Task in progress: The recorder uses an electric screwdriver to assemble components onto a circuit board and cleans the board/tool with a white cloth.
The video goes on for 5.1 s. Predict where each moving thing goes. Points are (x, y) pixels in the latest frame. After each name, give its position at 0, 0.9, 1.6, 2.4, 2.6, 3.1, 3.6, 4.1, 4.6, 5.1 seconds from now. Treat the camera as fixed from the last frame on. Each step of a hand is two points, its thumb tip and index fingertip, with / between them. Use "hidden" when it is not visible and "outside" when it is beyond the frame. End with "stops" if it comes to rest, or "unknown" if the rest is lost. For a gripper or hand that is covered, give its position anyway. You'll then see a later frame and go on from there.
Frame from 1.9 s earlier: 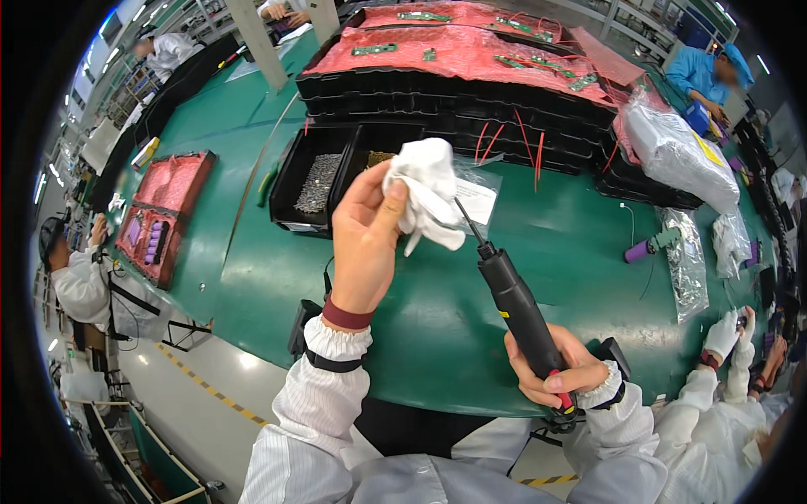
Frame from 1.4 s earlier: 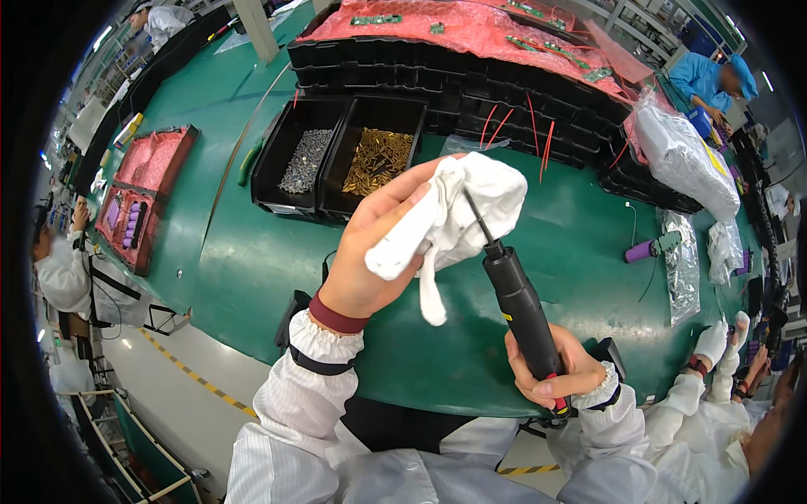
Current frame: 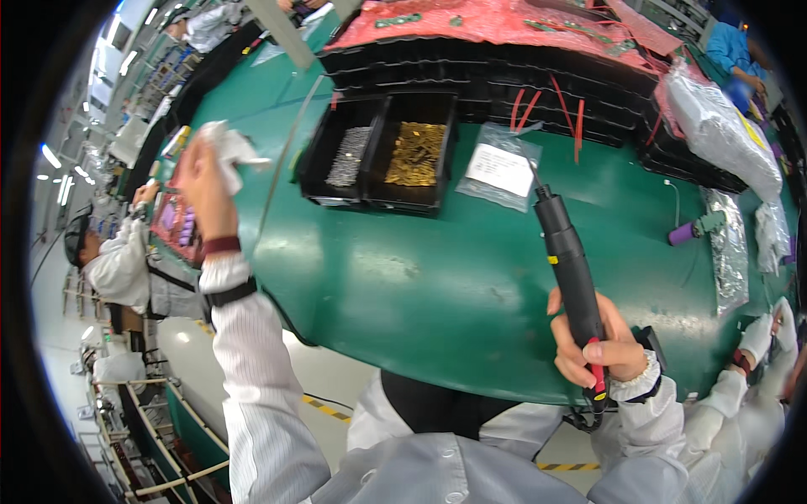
white cloth glove: (230, 151) (271, 138) stops
black electric screwdriver: (576, 287) (604, 265) (586, 275) (606, 312) (618, 290) stops
purple battery pack with wires: (695, 228) (695, 228) (695, 228) (695, 228) (695, 228) (695, 228) (582, 307) (466, 319) (474, 315) (474, 309)
left hand: (207, 141)/(214, 128) (537, 236)/(548, 216) (495, 165)/(483, 151) (550, 278)/(551, 267) (553, 278)/(552, 270) (564, 285)/(562, 277) (538, 308)/(529, 254) (436, 336)/(437, 309) (420, 357)/(417, 331) (424, 356)/(421, 327)
right hand: (587, 357)/(550, 308) (594, 296)/(593, 275) (589, 335)/(575, 295) (589, 333)/(616, 312) (607, 312)/(628, 293) (709, 231)/(710, 201) (603, 321)/(619, 294) (645, 179)/(639, 178) (674, 68)/(668, 58) (688, 50)/(690, 48)

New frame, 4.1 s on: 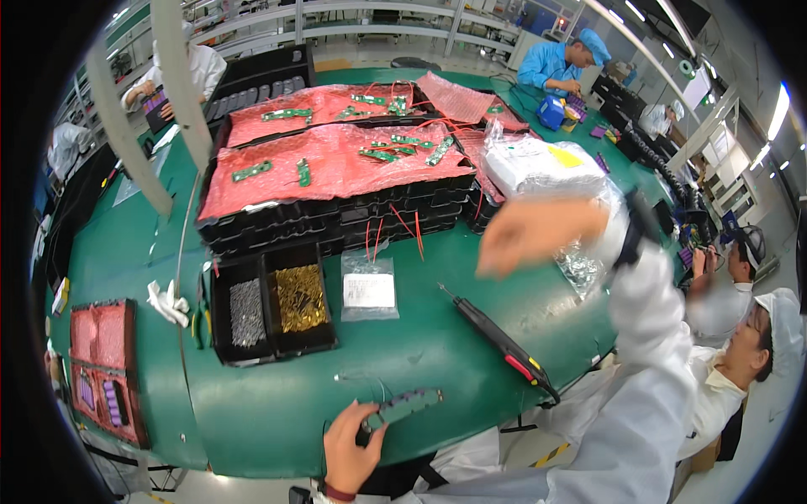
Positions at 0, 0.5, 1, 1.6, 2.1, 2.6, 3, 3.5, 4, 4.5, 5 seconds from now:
purple battery pack with wires: (401, 409) (404, 403) (402, 400) (401, 398) (388, 404) (396, 405) (395, 406) (360, 425) stops
green circuit board: hidden hidden hidden (464, 244) (389, 399) (405, 397) (404, 399) (371, 420) stops
left hand: (383, 429)/(373, 411) (382, 449)/(367, 432) (384, 447)/(368, 428) (390, 427)/(364, 399) (384, 414)/(365, 390) (387, 415)/(370, 392) (383, 418)/(372, 401) (348, 434)/(335, 417) stops
right hand: (491, 265)/(486, 259) (499, 117)/(492, 109) (511, 96)/(514, 93) (479, 261)/(467, 267) (408, 413)/(398, 389) (403, 415)/(387, 368) (307, 314)/(300, 311) (312, 298)/(311, 297) (311, 308)/(310, 300) (434, 415)/(414, 410) (425, 420)/(415, 412)

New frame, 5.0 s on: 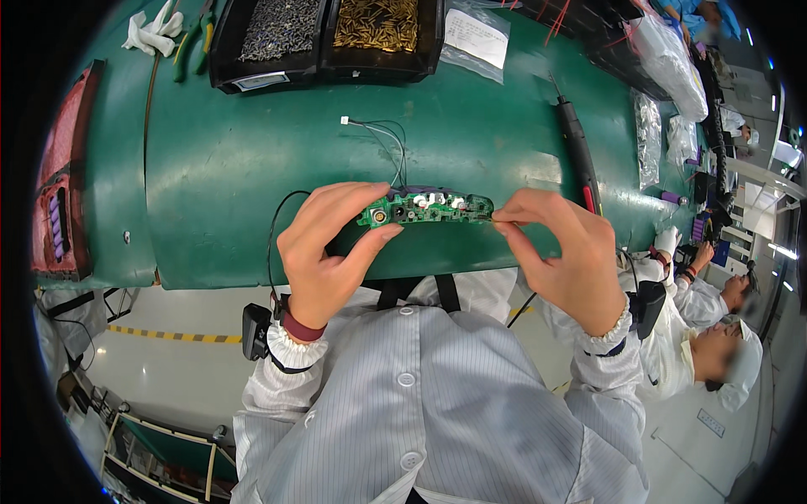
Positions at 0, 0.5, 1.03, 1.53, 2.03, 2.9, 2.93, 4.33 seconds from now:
right hand: (509, 224)/(515, 208) (525, 235)/(506, 208) (501, 239)/(491, 215) (493, 238)/(479, 228) (512, 238)/(492, 213) (391, 28)/(372, 19) (383, 26)/(365, 21) (522, 200)/(517, 199)

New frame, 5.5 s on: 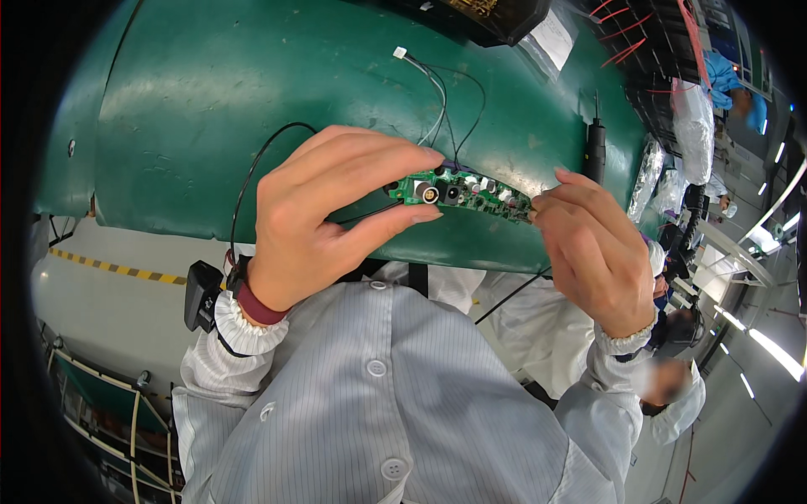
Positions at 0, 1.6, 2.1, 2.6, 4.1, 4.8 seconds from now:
green circuit board: (465, 192) hidden (465, 192) (463, 192) (474, 195) (483, 188)
small brass pin: (531, 214) hidden (533, 232) (526, 219) hidden hidden
right hand: (541, 237)/(543, 215) (537, 232)/(563, 236) (532, 233)/(566, 240) (540, 224)/(558, 236) (525, 205)/(546, 204) (522, 292)/(540, 277)

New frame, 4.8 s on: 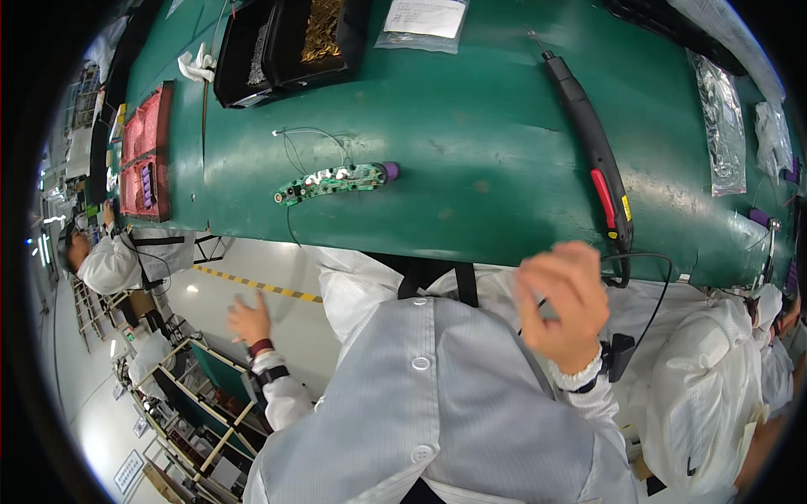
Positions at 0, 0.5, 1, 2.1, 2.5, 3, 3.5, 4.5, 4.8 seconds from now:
left hand: (259, 290)/(243, 292) (304, 269)/(305, 268) (361, 316)/(357, 310) (375, 317)/(374, 313) (370, 314)/(372, 311) (379, 297)/(384, 294) (133, 212)/(141, 193) (271, 59)/(273, 49) (257, 52)/(259, 49)
right hand: (507, 294)/(518, 273) (523, 321)/(532, 311) (538, 319)/(542, 322) (549, 313)/(533, 311) (546, 317)/(536, 317) (530, 317)/(542, 315) (556, 281)/(546, 268) (643, 177)/(616, 139) (601, 183)/(591, 162)

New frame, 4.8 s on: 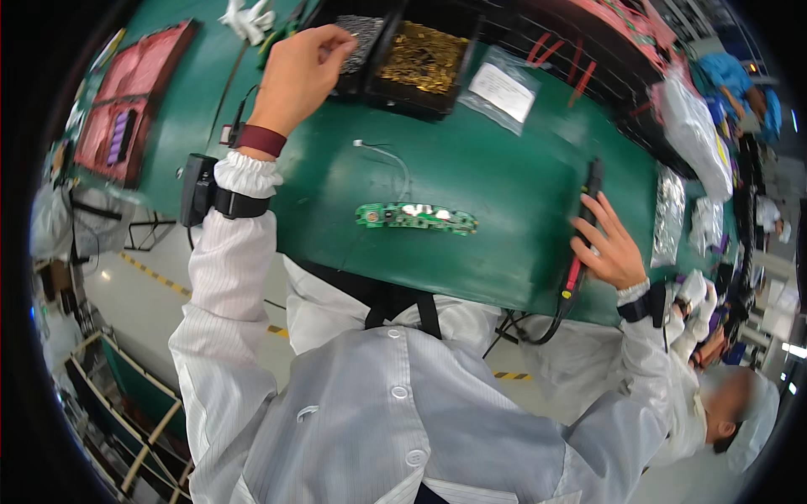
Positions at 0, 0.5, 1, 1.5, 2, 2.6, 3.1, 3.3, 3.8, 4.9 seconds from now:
black electric screwdriver: (584, 229) (647, 320) (527, 357) (490, 345) (457, 315) (362, 235) (493, 241) (494, 241) (315, 223) (567, 317)
purple battery pack with wires: (415, 217) (415, 217) (415, 217) (415, 217) (415, 217) (415, 219) (410, 221) (414, 222) (409, 222) (358, 211)
green circuit board: (417, 217) (417, 217) (417, 217) (417, 217) (417, 217) (408, 217) (398, 217) (401, 218) (392, 218) (381, 214)
small silver screw: hidden hidden (363, 297) (354, 286) (359, 274) hidden hidden hidden hidden hidden
left hand: (349, 44)/(344, 40) (351, 316)/(342, 290) (362, 313)/(348, 281) (358, 301)/(344, 275) (363, 289)/(346, 260) (402, 241)/(384, 197) (405, 240)/(387, 203) (409, 239)/(391, 203) (406, 238)/(389, 203) (365, 32)/(365, 42)
right hand: (581, 254)/(581, 240) (727, 392)/(723, 353) (636, 496)/(663, 419) outside/(632, 426) (614, 487)/(635, 347) (378, 503)/(379, 229) (633, 370)/(583, 239) (625, 412)/(580, 294) (131, 416)/(219, 126) (669, 484)/(728, 365)

